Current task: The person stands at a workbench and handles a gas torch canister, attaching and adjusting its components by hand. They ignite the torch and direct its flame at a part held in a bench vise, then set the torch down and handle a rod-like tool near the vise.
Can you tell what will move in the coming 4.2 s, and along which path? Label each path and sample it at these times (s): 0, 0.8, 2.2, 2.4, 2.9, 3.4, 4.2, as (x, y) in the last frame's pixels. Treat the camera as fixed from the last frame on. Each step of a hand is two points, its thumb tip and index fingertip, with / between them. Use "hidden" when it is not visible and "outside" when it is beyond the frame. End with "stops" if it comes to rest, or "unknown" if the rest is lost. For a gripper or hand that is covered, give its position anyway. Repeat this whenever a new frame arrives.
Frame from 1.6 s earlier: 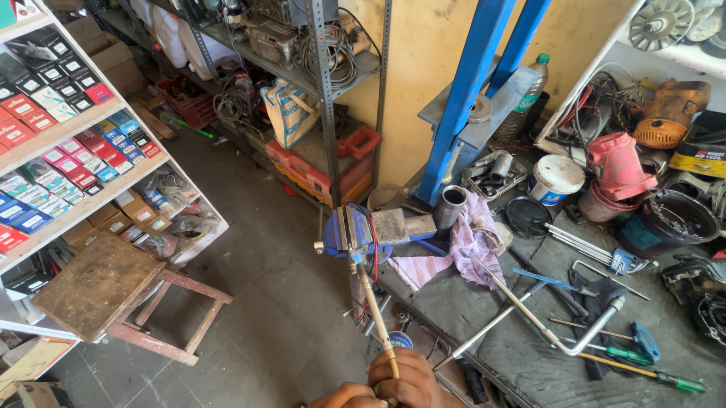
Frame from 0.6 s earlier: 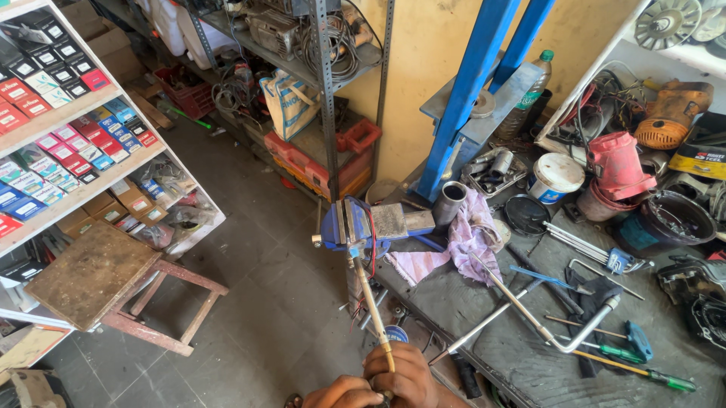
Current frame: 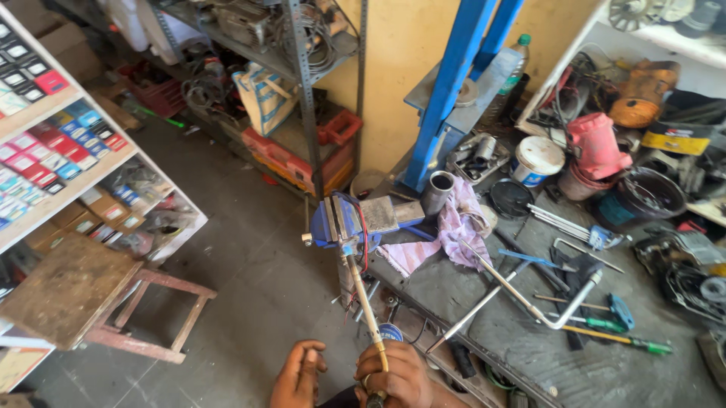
blue gas canister torch with brass wand: (385, 347) (293, 357) (228, 235) (228, 228) (220, 217) (237, 231) (241, 233)
left hand: (316, 353)/(324, 347) (275, 380)/(286, 344) (209, 241)/(244, 229) (210, 226)/(243, 224) (184, 198)/(223, 201) (215, 213)/(237, 222) (218, 210)/(238, 211)
right hand: (354, 384)/(370, 384) (230, 368)/(249, 367) (215, 254)/(246, 226) (211, 244)/(249, 216) (203, 237)/(247, 211) (219, 250)/(252, 229) (228, 255)/(256, 230)

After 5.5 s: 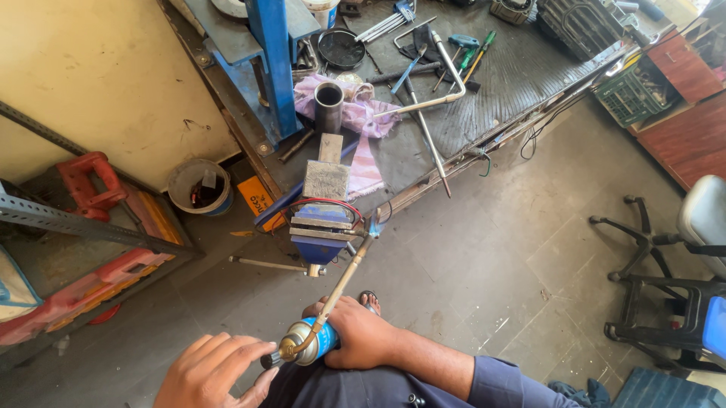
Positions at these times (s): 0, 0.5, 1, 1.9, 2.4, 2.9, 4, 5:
blue gas canister torch with brass wand: (312, 339) (311, 337) (312, 337) (313, 333) (333, 284) (323, 306) (316, 336) (316, 337)
left hand: (267, 372)/(265, 343) (274, 362)/(256, 347) (277, 363)/(257, 349) (274, 344)/(266, 332) unknown
right hand: (332, 356)/(305, 320) (330, 356)/(303, 320) (332, 355)/(305, 320) (327, 350)/(305, 316) (320, 310)/(304, 292) (326, 322)/(305, 305) (335, 355)/(311, 315) (336, 355)/(311, 315)

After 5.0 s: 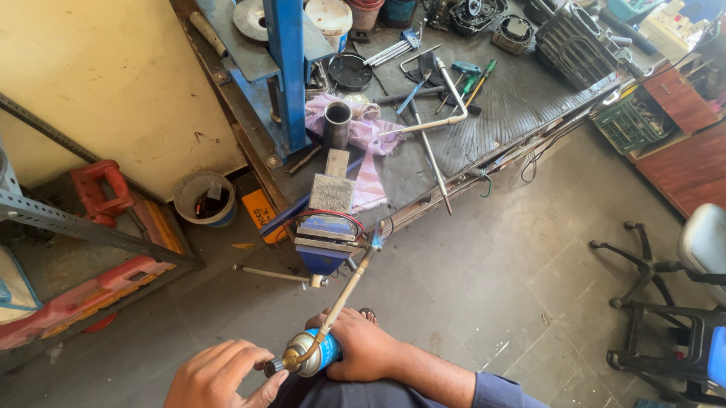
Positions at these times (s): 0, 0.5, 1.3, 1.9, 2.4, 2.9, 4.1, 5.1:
left hand: (281, 373)/(264, 356) (280, 373)/(262, 357) (286, 377)/(268, 364) (285, 378)/(266, 364) (280, 385)/(274, 352) (269, 388)/(279, 356) (264, 389)/(273, 361) (265, 382)/(273, 353)
right hand: (333, 370)/(310, 328) (334, 368)/(309, 331) (333, 374)/(308, 332) (337, 373)/(299, 330) (339, 371)/(294, 336) stops

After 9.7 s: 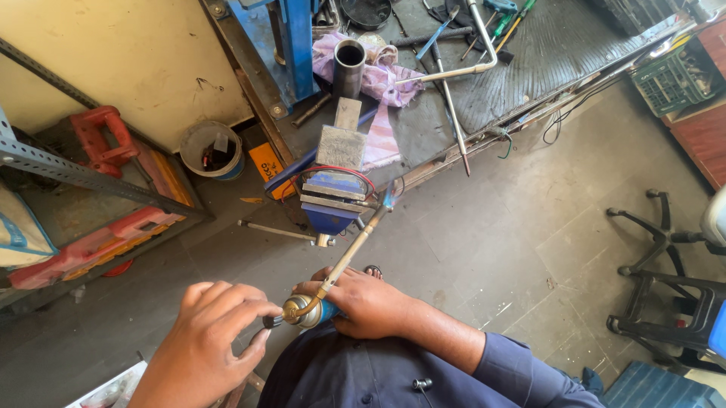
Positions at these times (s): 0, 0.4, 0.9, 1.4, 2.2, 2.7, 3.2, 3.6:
left hand: (262, 338)/(270, 314) (263, 345)/(270, 319) (272, 333)/(278, 312) (275, 330)/(278, 310) (263, 335)/(272, 309) (277, 340)/(271, 280) (332, 330)/(301, 278) (323, 324)/(298, 285)
right hand: (340, 323)/(296, 289) (340, 327)/(296, 292) (348, 319)/(304, 289) (351, 316)/(305, 286) (342, 320)/(296, 285) (339, 320)/(295, 284) (330, 325)/(309, 274) (392, 293)/(378, 260)

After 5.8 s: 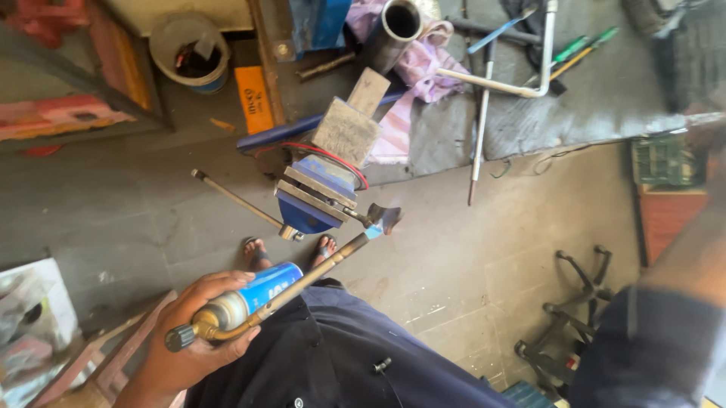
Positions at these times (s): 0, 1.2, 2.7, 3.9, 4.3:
blue gas canister torch with brass wand: (250, 301) (231, 286) stops
long hex key with blue T-handle: hidden (460, 278) (472, 280) (487, 276) (468, 265)
left hand: (256, 332)/(242, 283) (240, 314)/(233, 261) (243, 320)/(236, 267) (244, 317)/(235, 264) (241, 314)/(234, 261)

